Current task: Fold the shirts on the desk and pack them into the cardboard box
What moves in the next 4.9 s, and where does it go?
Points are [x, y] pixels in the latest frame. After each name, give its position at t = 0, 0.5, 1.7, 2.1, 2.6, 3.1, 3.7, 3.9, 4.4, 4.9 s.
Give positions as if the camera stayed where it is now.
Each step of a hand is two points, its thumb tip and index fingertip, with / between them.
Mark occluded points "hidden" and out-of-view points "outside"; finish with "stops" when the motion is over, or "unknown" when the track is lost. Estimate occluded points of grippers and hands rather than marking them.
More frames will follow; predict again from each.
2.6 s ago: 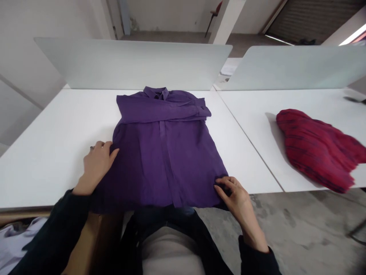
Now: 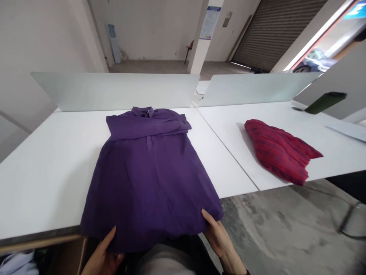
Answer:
purple shirt: [150, 180] [156, 191] [145, 136] [146, 133] [148, 132] [149, 136] [151, 141] [152, 142] [150, 145] [150, 145]
left hand: [119, 227]/[118, 218] [113, 244]/[102, 252] [101, 134]/[99, 134] [105, 148]/[103, 153] [102, 149]/[102, 153] [104, 154]/[102, 160] [110, 159]/[106, 162] [111, 155]/[107, 159] [109, 130]/[107, 133] [107, 132]/[103, 131]
right hand: [201, 208]/[198, 204] [225, 213]/[219, 204] [193, 128]/[193, 131] [194, 137]/[193, 142] [193, 137]/[193, 141] [197, 144]/[200, 148] [197, 148]/[200, 150] [198, 139]/[199, 143] [186, 127]/[187, 128] [191, 125]/[192, 128]

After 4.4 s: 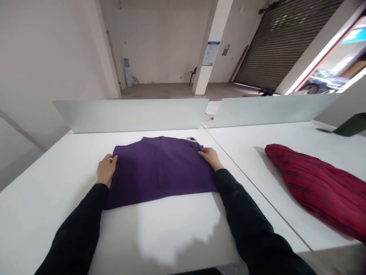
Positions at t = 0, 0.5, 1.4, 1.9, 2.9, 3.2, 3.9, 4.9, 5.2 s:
purple shirt: [159, 170] [160, 170] [160, 171] [164, 169] [135, 178] [126, 184] [125, 181] [143, 201] outside
left hand: [116, 155]/[115, 158] [115, 157]/[111, 155] [116, 158]/[113, 156] [149, 158]/[149, 150] [120, 187]/[119, 175] unknown
right hand: [198, 152]/[199, 153] [204, 150]/[205, 153] [204, 149]/[207, 154] [200, 157]/[205, 157] [144, 147]/[143, 138] [111, 174]/[117, 160] [147, 176]/[144, 176] [156, 164]/[158, 157] unknown

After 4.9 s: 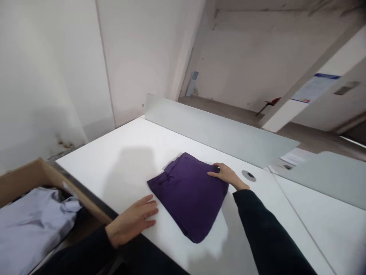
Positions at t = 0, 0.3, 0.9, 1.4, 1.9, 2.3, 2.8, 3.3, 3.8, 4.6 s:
purple shirt: [190, 195] [176, 209] [115, 228] outside outside outside hidden hidden hidden hidden
left hand: [158, 201]/[157, 195] [175, 218]/[175, 195] [134, 214]/[139, 176] outside outside [72, 214]/[78, 191] [188, 223]/[191, 207] outside/[278, 270] [307, 239]/[283, 219] [335, 258]/outside

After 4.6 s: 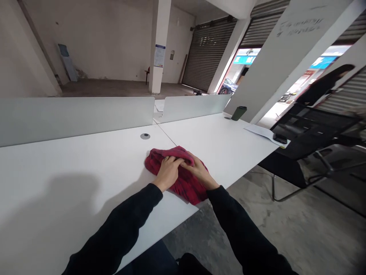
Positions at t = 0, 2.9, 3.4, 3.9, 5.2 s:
red plaid shirt: [178, 174] hidden [123, 179] [95, 232] [122, 186]

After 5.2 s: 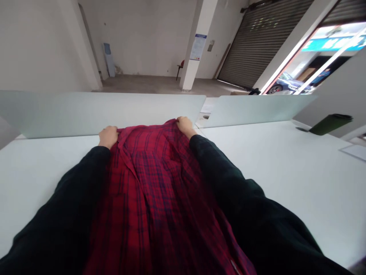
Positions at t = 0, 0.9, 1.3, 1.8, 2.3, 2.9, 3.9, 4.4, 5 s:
red plaid shirt: [157, 202] [155, 245] [155, 251] [155, 270] [157, 234] [153, 228] [153, 228] [155, 221] [165, 223]
left hand: [118, 132]/[117, 132] [95, 222]/[100, 200] [77, 230]/[86, 205] [113, 175]/[113, 171] [139, 140]/[138, 141] [118, 163]/[122, 161] [114, 182]/[112, 169] [170, 148]/[170, 146] [178, 136]/[184, 131]
right hand: [178, 122]/[177, 122] outside/[201, 261] [230, 257]/[218, 234] outside outside outside outside [310, 262]/[303, 248] [330, 268]/[318, 260]

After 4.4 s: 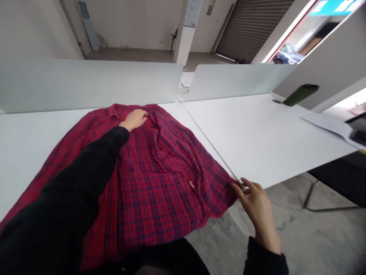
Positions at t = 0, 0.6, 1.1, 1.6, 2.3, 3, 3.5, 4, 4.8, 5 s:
red plaid shirt: [134, 176] [146, 178] [132, 186] [129, 180] [130, 175] [133, 179] [134, 176] [131, 173] [130, 176] [123, 182]
left hand: [146, 117]/[147, 116] [157, 108]/[162, 104] [143, 94]/[146, 93] [129, 115]/[129, 111] [135, 123]/[132, 113] [137, 119]/[133, 114] [130, 113]/[131, 112] [116, 116]/[121, 118] [120, 118]/[123, 107] [110, 152]/[115, 146]
right hand: [233, 183]/[237, 180] [242, 184]/[240, 183] unknown

